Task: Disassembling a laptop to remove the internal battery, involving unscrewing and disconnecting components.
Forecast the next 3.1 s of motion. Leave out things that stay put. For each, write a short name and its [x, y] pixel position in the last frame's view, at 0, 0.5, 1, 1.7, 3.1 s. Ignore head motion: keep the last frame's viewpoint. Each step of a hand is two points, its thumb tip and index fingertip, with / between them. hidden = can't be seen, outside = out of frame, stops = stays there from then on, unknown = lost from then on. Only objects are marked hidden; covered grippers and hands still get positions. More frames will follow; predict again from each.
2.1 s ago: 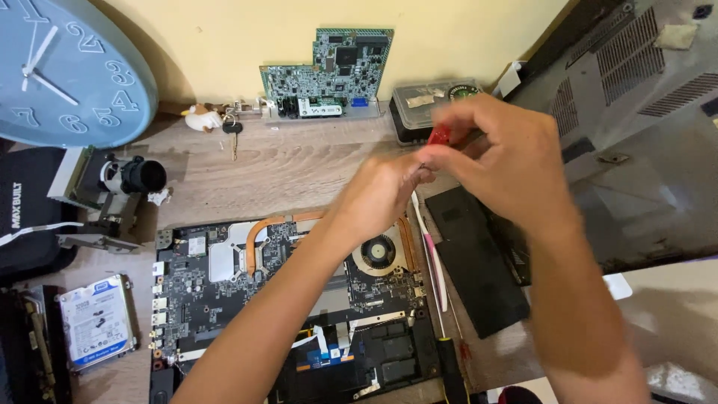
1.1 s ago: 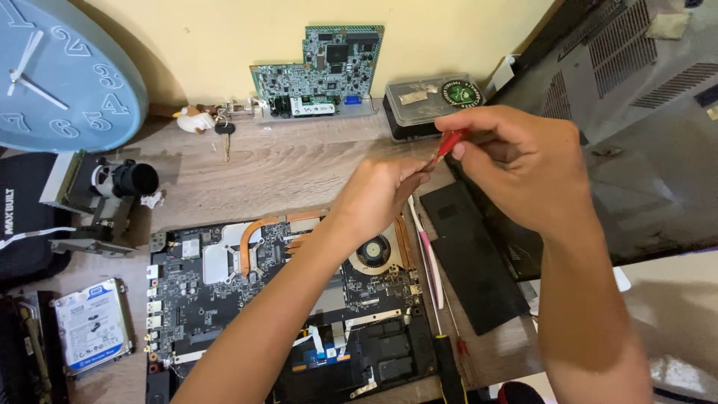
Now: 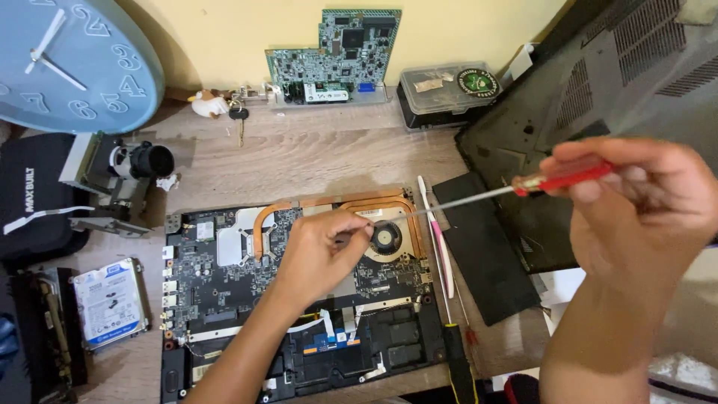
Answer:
long red-handled screwdriver: [507, 190] [520, 211] [523, 213] [519, 220] [526, 220]
left hand: [364, 228]/[374, 236] [367, 247]/[378, 246] [368, 248]/[380, 245] [362, 244]/[370, 240] [368, 246]/[377, 240]
right hand: [577, 184]/[606, 153] [606, 204]/[642, 174] [609, 210]/[640, 180] [606, 217]/[641, 196] [615, 215]/[650, 197]

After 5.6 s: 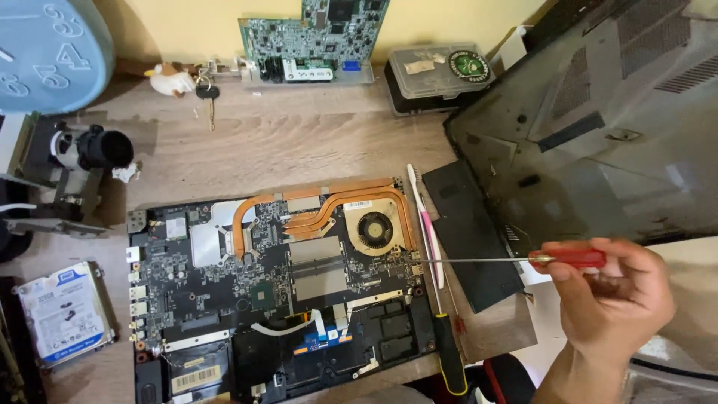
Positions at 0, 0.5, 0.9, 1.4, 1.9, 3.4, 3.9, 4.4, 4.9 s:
long red-handled screwdriver: [516, 259] [504, 250] [502, 251] [444, 250] [459, 233] [469, 228] [484, 226] [532, 238] [526, 270]
right hand: [553, 262]/[595, 245] [544, 249]/[580, 234] [537, 251]/[573, 236] [421, 259]/[446, 229] [439, 253]/[466, 219] [446, 241]/[477, 219] [457, 222]/[482, 215] [584, 215]/[603, 212] [588, 255]/[572, 256]

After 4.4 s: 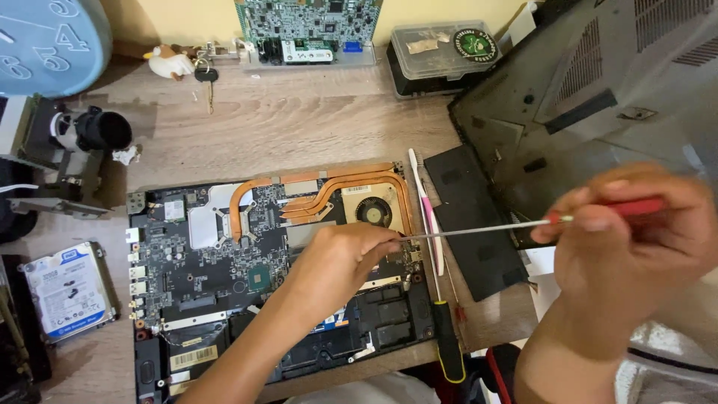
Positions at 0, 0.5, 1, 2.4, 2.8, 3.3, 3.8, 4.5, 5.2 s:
long red-handled screwdriver: [532, 224] [532, 262] [515, 271] [530, 281] [526, 281] [515, 313] [502, 316] [501, 329] [468, 316]
left hand: [392, 249]/[400, 247] [36, 291]/[41, 272] [75, 313]/[67, 286] [31, 308]/[48, 279] [61, 310]/[61, 285] [233, 342]/[255, 321] [343, 316]/[352, 308] [344, 321]/[355, 319] [351, 328]/[362, 317]
right hand: [587, 200]/[608, 196] [597, 247]/[581, 248] [562, 250]/[568, 263] [585, 267]/[592, 260] [581, 269]/[590, 265] [581, 336]/[581, 308] [563, 334]/[565, 307] [566, 339]/[571, 319] [536, 295]/[527, 296]

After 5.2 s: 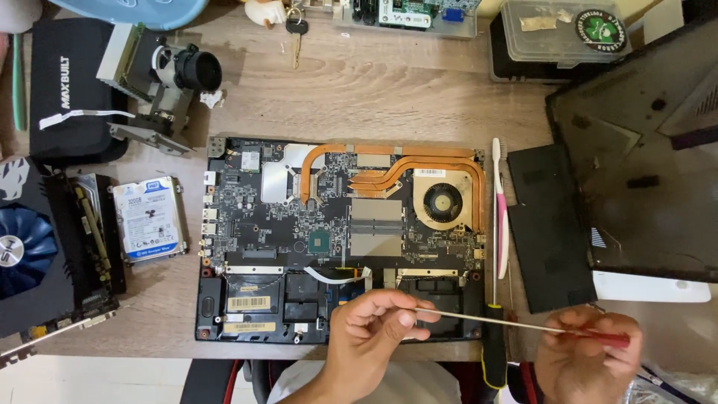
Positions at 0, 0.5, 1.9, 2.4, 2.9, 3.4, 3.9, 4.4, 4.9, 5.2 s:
long red-handled screwdriver: [533, 328] [526, 305] [611, 164] [597, 156] [545, 117] [581, 94] [601, 98] [595, 89] [613, 82] [597, 76]
left hand: [411, 313]/[421, 304] [408, 320]/[412, 284] [457, 219]/[452, 153] [457, 220]/[452, 152] [457, 218]/[451, 152] [551, 118]/[551, 133] [533, 125]/[574, 107] [547, 126]/[531, 142] [564, 104]/[578, 108] [549, 115]/[558, 118]
right hand: [610, 322]/[599, 321] [593, 315]/[593, 300] [645, 150]/[675, 149] [618, 150]/[657, 134] [533, 116]/[562, 91] [550, 88]/[594, 58] [631, 94]/[638, 33] [591, 80]/[621, 71] [626, 83]/[620, 26] [595, 80]/[626, 26]

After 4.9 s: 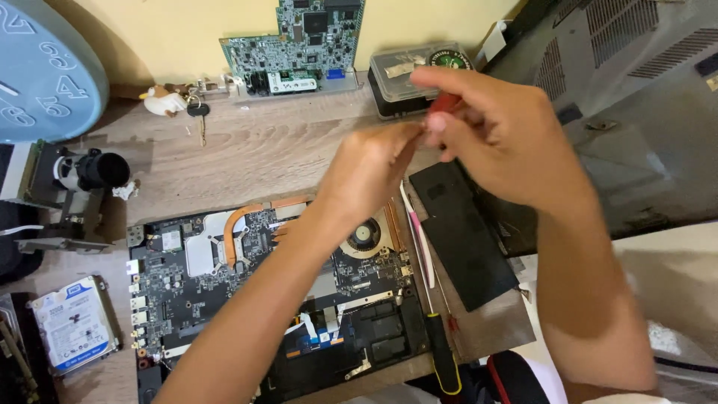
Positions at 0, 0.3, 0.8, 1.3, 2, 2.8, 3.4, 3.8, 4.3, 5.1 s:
long red-handled screwdriver: [435, 116] [424, 113] [426, 118] [429, 120] [425, 135] [427, 127] [424, 126] [425, 122] [430, 114] [420, 120]
left hand: [416, 135]/[428, 135] [411, 145]/[419, 145] [413, 148]/[410, 159] [416, 146]/[425, 145] [418, 151]/[420, 164] [411, 157]/[416, 138] [404, 154]/[411, 148] [411, 150]/[415, 142] [409, 150]/[413, 143] [388, 164]/[396, 164]
right hand: [432, 119]/[416, 80] [410, 121]/[419, 79] [412, 125]/[427, 99] [406, 135]/[409, 80] [429, 131]/[421, 108] [412, 117]/[455, 108] [427, 113]/[436, 100] [409, 110]/[434, 102] [412, 120]/[425, 98] [423, 114]/[406, 89]

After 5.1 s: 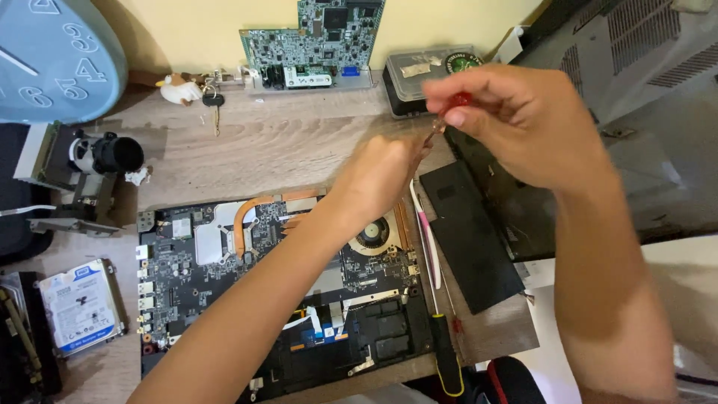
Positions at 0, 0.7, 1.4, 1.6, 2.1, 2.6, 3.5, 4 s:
long red-handled screwdriver: [442, 121] [438, 120] [309, 138] [308, 145] [305, 146] [297, 155] stops
flat black laptop battery: [469, 238] [469, 238] [469, 238] [473, 242] [481, 247] [496, 239] [515, 239] [506, 242]
left hand: [402, 165]/[411, 165] [413, 160]/[408, 167] [286, 158]/[288, 152] [312, 148]/[287, 151] [311, 142]/[293, 149] [342, 163]/[358, 183] [447, 203]/[460, 167] [434, 191]/[442, 157]
right hand: [448, 114]/[432, 89] [433, 113]/[442, 88] [511, 283]/[527, 274] [467, 310]/[498, 271] [491, 311]/[517, 277] [548, 293]/[536, 271] [580, 293]/[513, 288] [575, 293]/[518, 277]

